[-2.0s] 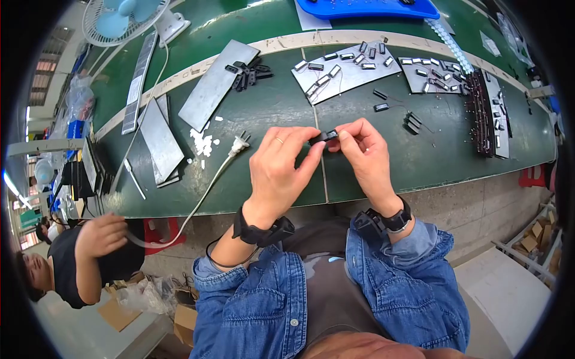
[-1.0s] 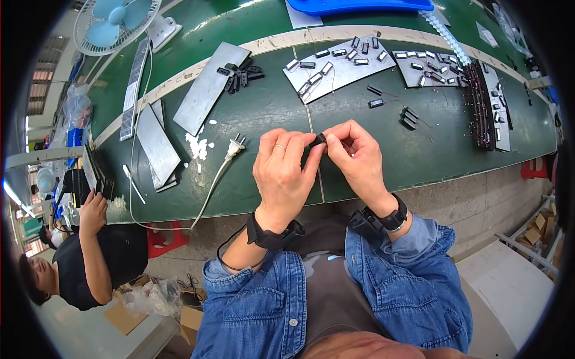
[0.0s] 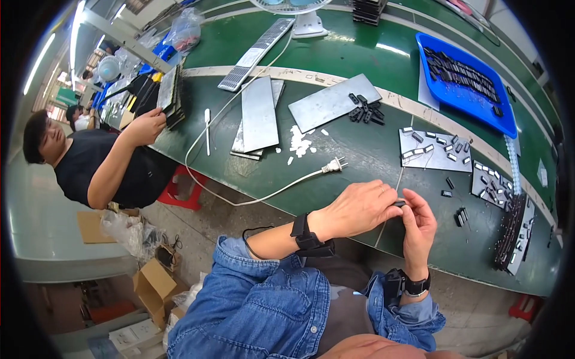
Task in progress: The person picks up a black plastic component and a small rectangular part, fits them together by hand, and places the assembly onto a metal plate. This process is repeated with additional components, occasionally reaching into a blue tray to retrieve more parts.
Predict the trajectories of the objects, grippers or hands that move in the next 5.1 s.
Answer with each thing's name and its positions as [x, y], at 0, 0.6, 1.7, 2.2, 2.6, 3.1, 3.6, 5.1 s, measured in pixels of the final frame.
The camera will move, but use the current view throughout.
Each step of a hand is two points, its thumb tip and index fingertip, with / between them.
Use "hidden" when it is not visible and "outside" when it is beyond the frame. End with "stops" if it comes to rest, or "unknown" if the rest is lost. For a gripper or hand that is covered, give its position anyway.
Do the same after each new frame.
white power cord with plug: [205, 187] [211, 191] outside outside outside [276, 57] [225, 42] [225, 42]
black rectangular part with wires: [400, 204] [435, 218] [422, 210] [425, 211] [423, 214] [424, 213] [424, 208] [403, 209]
black plastic cover: [398, 204] [435, 218] [422, 210] [425, 211] [423, 214] [424, 213] [424, 208] [403, 209]
left hand: [396, 211]/[388, 202] [244, 177]/[238, 182] unknown
right hand: [405, 206]/[404, 195] [438, 220]/[429, 220] [432, 211]/[421, 212] [432, 212]/[421, 214] [430, 216]/[421, 218] [431, 215]/[422, 217] [433, 210]/[422, 211] [408, 217]/[407, 207]

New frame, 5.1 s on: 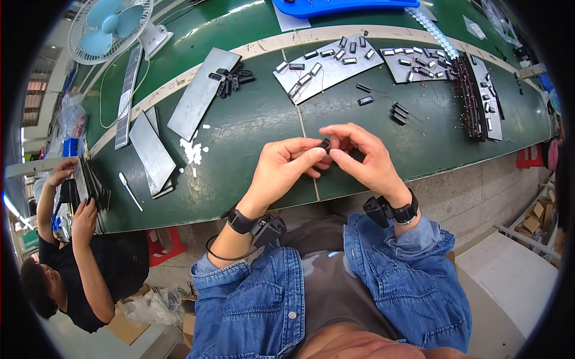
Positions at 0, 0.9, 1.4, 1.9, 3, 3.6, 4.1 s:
black rectangular part with wires: [325, 144] [327, 150] [323, 158] [326, 158] [321, 157] [402, 128] [398, 117]
black plastic cover: [325, 144] [327, 150] [323, 158] [326, 158] [321, 157] [402, 128] [398, 117]
left hand: [318, 150]/[324, 144] [327, 160]/[323, 152] [318, 158]/[330, 154] [317, 160]/[329, 154] [315, 168]/[319, 124] [336, 162]/[346, 138] [332, 162]/[339, 153]
right hand: [335, 150]/[327, 140] [335, 155]/[328, 147] [331, 167]/[325, 154] [337, 154]/[339, 152] [333, 160]/[328, 145] [408, 137]/[412, 131] [399, 125]/[407, 97]

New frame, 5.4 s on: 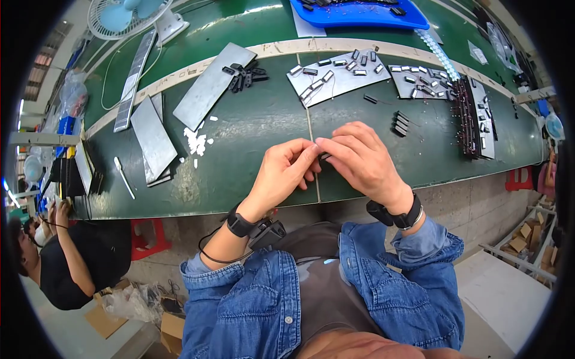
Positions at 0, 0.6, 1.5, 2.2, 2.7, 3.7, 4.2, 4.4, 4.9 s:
black rectangular part with wires: [323, 155] [322, 153] [327, 146] [322, 143] [332, 131] [326, 144] [323, 142] [323, 143] [322, 149]
black plastic cover: hidden hidden hidden hidden [297, 136] [317, 143] [317, 143] [318, 143] [319, 150]
left hand: [314, 149]/[320, 155] [315, 144]/[314, 151] [317, 140]/[317, 152] [235, 99]/[234, 84] [295, 143]/[296, 123] [318, 149]/[321, 134] [313, 150]/[316, 137] [314, 151]/[316, 136] [312, 154]/[322, 142]
right hand: [335, 157]/[324, 140] [330, 152]/[324, 124] [332, 153]/[331, 154] [332, 149]/[330, 151] [341, 135]/[335, 138] [330, 143]/[326, 152] [329, 143]/[325, 150] [328, 145]/[323, 150] [327, 151]/[320, 154]

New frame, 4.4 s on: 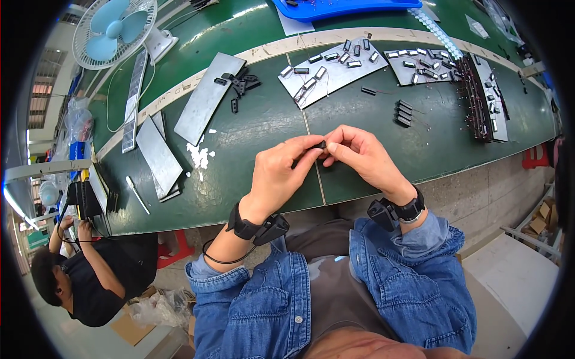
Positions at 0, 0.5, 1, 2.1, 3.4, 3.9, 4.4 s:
black rectangular part with wires: [323, 144] [321, 152] [319, 159] [317, 152] [318, 151] [317, 147] [330, 157]
black plastic cover: [319, 144] [319, 152] [319, 159] [317, 152] [318, 151] [317, 147] [330, 157]
left hand: [315, 153]/[315, 137] [313, 156]/[320, 144] [315, 161]/[309, 159] [305, 140]/[314, 140] [305, 144]/[308, 147] [300, 142]/[304, 145] [326, 169]/[317, 161]
right hand: [329, 145]/[325, 151] [328, 152]/[322, 155] [327, 161]/[324, 158] [325, 158]/[319, 143] [324, 159]/[315, 144] [325, 154]/[317, 141] [339, 156]/[334, 145]

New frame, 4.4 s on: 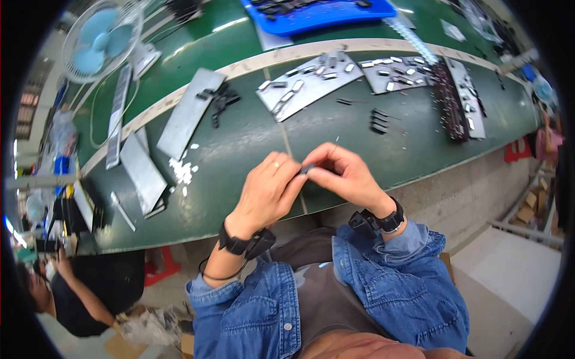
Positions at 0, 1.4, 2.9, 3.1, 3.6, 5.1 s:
black rectangular part with wires: [306, 169] hidden [378, 134] stops
black plastic cover: [306, 169] hidden [378, 134] stops
black rectangular part with wires: [344, 101] [338, 102] [294, 167] [294, 165] [302, 162] [307, 151]
black plastic cover: [216, 120] [216, 120] [216, 120] [216, 120] [216, 120] [282, 158]
left hand: [304, 180]/[295, 172] [299, 137]/[298, 134] [289, 158]/[290, 169] [288, 157]/[290, 169] [249, 142]/[243, 145] [288, 166]/[287, 154]
right hand: [316, 166]/[311, 156] [351, 114]/[348, 99] [305, 168]/[296, 171] [302, 168]/[298, 173] [312, 164]/[311, 172] [316, 154]/[308, 160]

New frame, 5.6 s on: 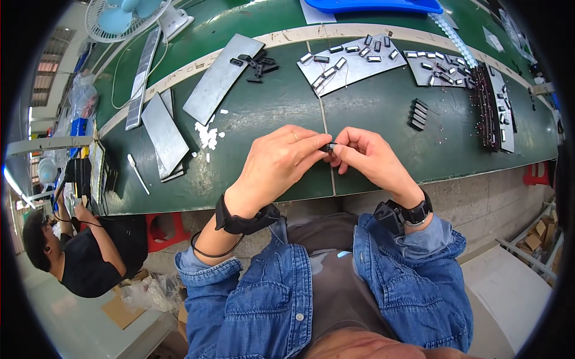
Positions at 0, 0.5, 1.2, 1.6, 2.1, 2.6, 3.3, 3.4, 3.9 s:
black rectangular part with wires: [332, 146] [325, 147] [323, 147] [322, 149] [327, 157] [331, 164] [415, 133] [413, 133] hidden
black plastic cover: [326, 147] [321, 147] [321, 147] [320, 149] [326, 156] [333, 164] [418, 132] [416, 132] hidden
left hand: [318, 151]/[325, 137] [319, 155]/[321, 140] [318, 156]/[318, 145] [316, 156]/[315, 147] [326, 154]/[325, 141] [329, 176]/[322, 167] [350, 167]/[348, 163] stops
right hand: [333, 147]/[330, 153] [332, 149]/[328, 156] [329, 150]/[327, 157] [329, 152]/[328, 158] [331, 153]/[328, 152] [339, 170]/[335, 157] [419, 147]/[427, 142] [422, 148]/[432, 137] [419, 139]/[409, 108]

